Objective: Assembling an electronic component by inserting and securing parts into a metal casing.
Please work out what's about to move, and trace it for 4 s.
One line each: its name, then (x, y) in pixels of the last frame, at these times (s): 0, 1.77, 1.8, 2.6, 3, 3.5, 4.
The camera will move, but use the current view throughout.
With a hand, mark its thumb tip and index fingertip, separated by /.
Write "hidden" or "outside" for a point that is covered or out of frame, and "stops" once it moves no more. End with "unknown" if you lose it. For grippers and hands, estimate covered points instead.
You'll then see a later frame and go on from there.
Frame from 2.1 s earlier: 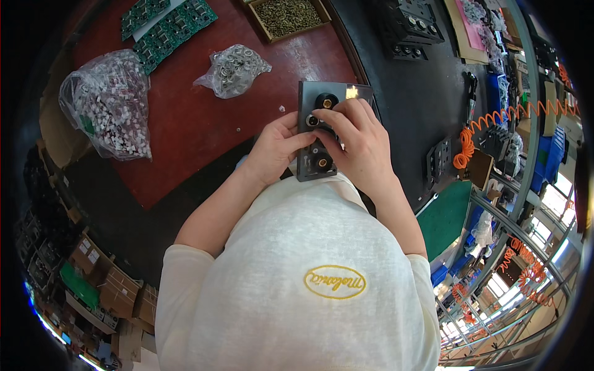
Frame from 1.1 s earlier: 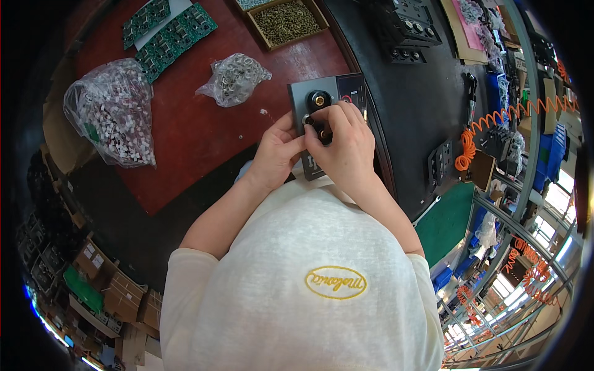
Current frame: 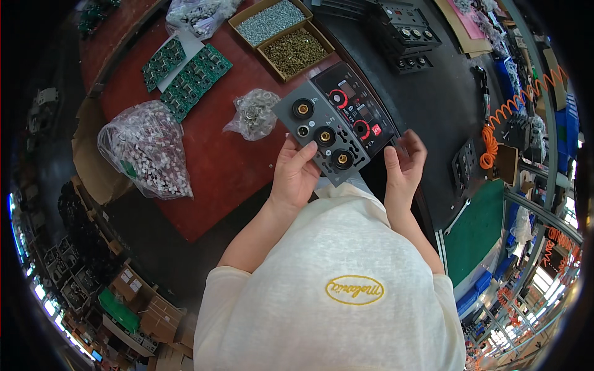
dark grey metal control panel: (338, 122) (357, 146) (357, 146) (379, 148) (389, 151) (392, 150) (377, 122)
round socket with red-black wire and white plug: (303, 132) (333, 178) (334, 178) (337, 151) (354, 163) (353, 160) (375, 155)
left hand: (315, 144)/(312, 125) (318, 181)/(327, 177) (319, 181)/(330, 177) (333, 161)/(334, 146) (347, 172)/(348, 158) (348, 170)/(351, 155) (358, 153)/(355, 132)
right hand: (381, 149)/(396, 132) (393, 168)/(379, 159) (392, 169)/(379, 159) (377, 155)/(374, 138) (360, 172)/(362, 158) (359, 170)/(361, 156) (372, 145)/(371, 138)

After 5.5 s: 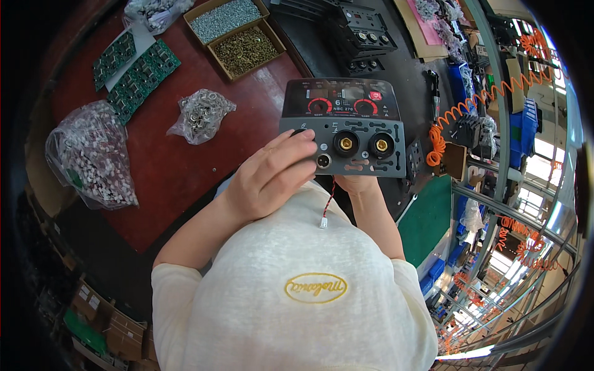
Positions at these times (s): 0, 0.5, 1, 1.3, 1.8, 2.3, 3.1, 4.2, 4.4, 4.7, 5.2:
dark grey metal control panel: (342, 125) (323, 128) (272, 126) (223, 147) (163, 207) (168, 205) (192, 171) (213, 138) (214, 138) (221, 135) (226, 137)
round socket with red-black wire and white plug: (324, 161) (288, 137) (239, 140) (196, 173) (166, 244) (173, 242) (180, 204) (204, 160) (205, 160) (209, 160) (213, 165)
small clear bag of metal nuts: (201, 116) (201, 116) (201, 116) (201, 116) (198, 115) (211, 92) (211, 87) stops
thin silver nut: hidden hidden hidden hidden hidden hidden hidden (198, 195) (202, 193) (202, 169) (211, 165)
left hand: (308, 177)/(313, 164) (280, 149)/(286, 131) (233, 148)/(240, 139) (194, 183)/(199, 171) (170, 256)/(167, 239) (176, 254)/(173, 236) (185, 214)/(186, 199) (199, 169)/(205, 157) (201, 171)/(207, 158) (206, 172)/(209, 159) (209, 178)/(211, 164)
right hand: (320, 161)/(325, 136) (308, 140)/(295, 141) (314, 106)/(309, 94) (279, 69)/(277, 64) (210, 126)/(203, 124) (229, 80)/(224, 77) (221, 67)/(220, 63) (207, 194)/(207, 178) (205, 186)/(207, 170) (204, 165)/(208, 155) (216, 163)/(217, 155)

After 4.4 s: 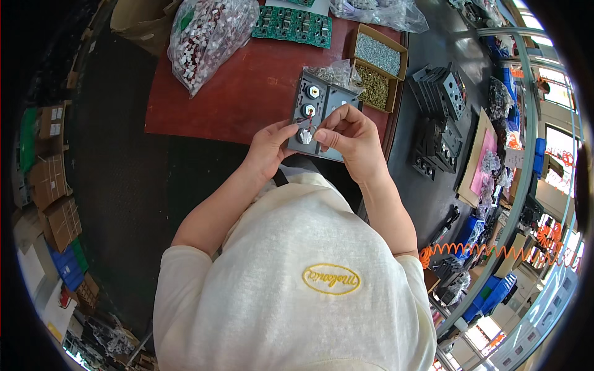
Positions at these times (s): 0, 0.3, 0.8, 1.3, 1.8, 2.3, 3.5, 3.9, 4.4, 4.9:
dark grey metal control panel: (325, 116) (332, 120) (339, 124) (355, 133) (363, 141) (369, 140) (384, 207) (396, 244) (394, 273) (388, 281)
round socket with red-black wire and white plug: (302, 122) (305, 125) (310, 130) (323, 139) (338, 149) (339, 146) (364, 190) (383, 228) (386, 260) (383, 268)
thin silver nut: (307, 136) (315, 124) (313, 128) (323, 138) (331, 141) (339, 145) (374, 193) (395, 235) (396, 266) (391, 272)
left hand: (294, 125)/(301, 122) (297, 129)/(302, 124) (301, 135)/(306, 128) (315, 144)/(322, 138) (325, 153)/(332, 143) (330, 155)/(337, 144) (359, 191)/(362, 187) (381, 231)/(382, 225) (382, 263)/(385, 256) (382, 269)/(383, 263)
right hand: (317, 134)/(329, 127) (322, 123)/(330, 120) (319, 131)/(324, 127) (330, 150)/(333, 134) (343, 156)/(343, 139) (344, 158)/(352, 141) (368, 211)/(381, 203) (389, 250)/(400, 241) (390, 281)/(398, 274) (386, 278)/(395, 276)

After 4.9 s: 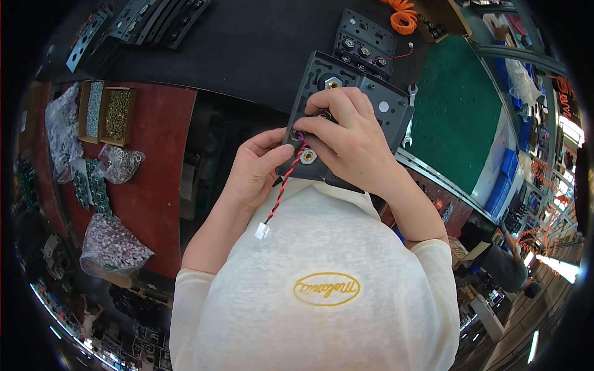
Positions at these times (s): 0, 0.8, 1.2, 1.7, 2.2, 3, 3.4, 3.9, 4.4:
dark grey metal control panel: (345, 121) (338, 118) (342, 115) (326, 109) (326, 116) (330, 138) (329, 136) (325, 134) (322, 133)
round socket with red-black wire and white plug: (298, 135) (297, 129) (296, 126) (273, 112) (273, 121) (281, 143) (281, 141) (280, 141) (276, 139)
thin silver nut: (297, 135) (296, 128) (285, 120) (273, 111) (273, 120) (281, 142) (281, 140) (279, 140) (275, 138)
silver open-ended wrench: (410, 116) (410, 116) (410, 116) (411, 112) (428, 110) (358, 149) (356, 157) (354, 158) (351, 154)
left hand: (290, 146)/(294, 129) (289, 140)/(291, 123) (289, 135)/(293, 121) (265, 122)/(273, 110) (265, 132)/(271, 119) (272, 154)/(278, 139) (272, 151)/(278, 136) (270, 151)/(276, 135) (267, 150)/(273, 135)
right hand: (315, 142)/(308, 127) (303, 138)/(308, 121) (304, 139)/(309, 120) (408, 113)/(417, 112) (426, 113)/(429, 103) (347, 162)/(320, 132) (350, 173)/(328, 136) (356, 169)/(328, 132) (351, 170)/(325, 131)

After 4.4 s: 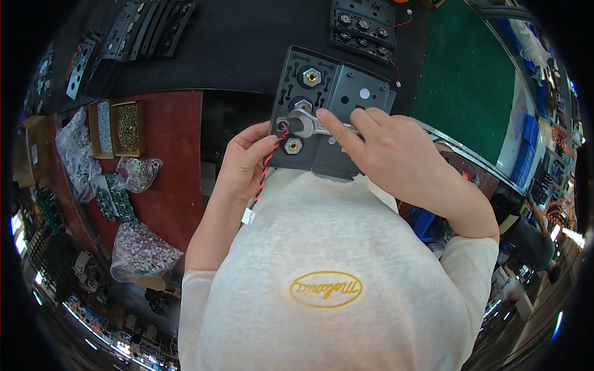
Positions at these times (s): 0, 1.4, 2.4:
silver open-ended wrench: (362, 132) (374, 134) (381, 123)

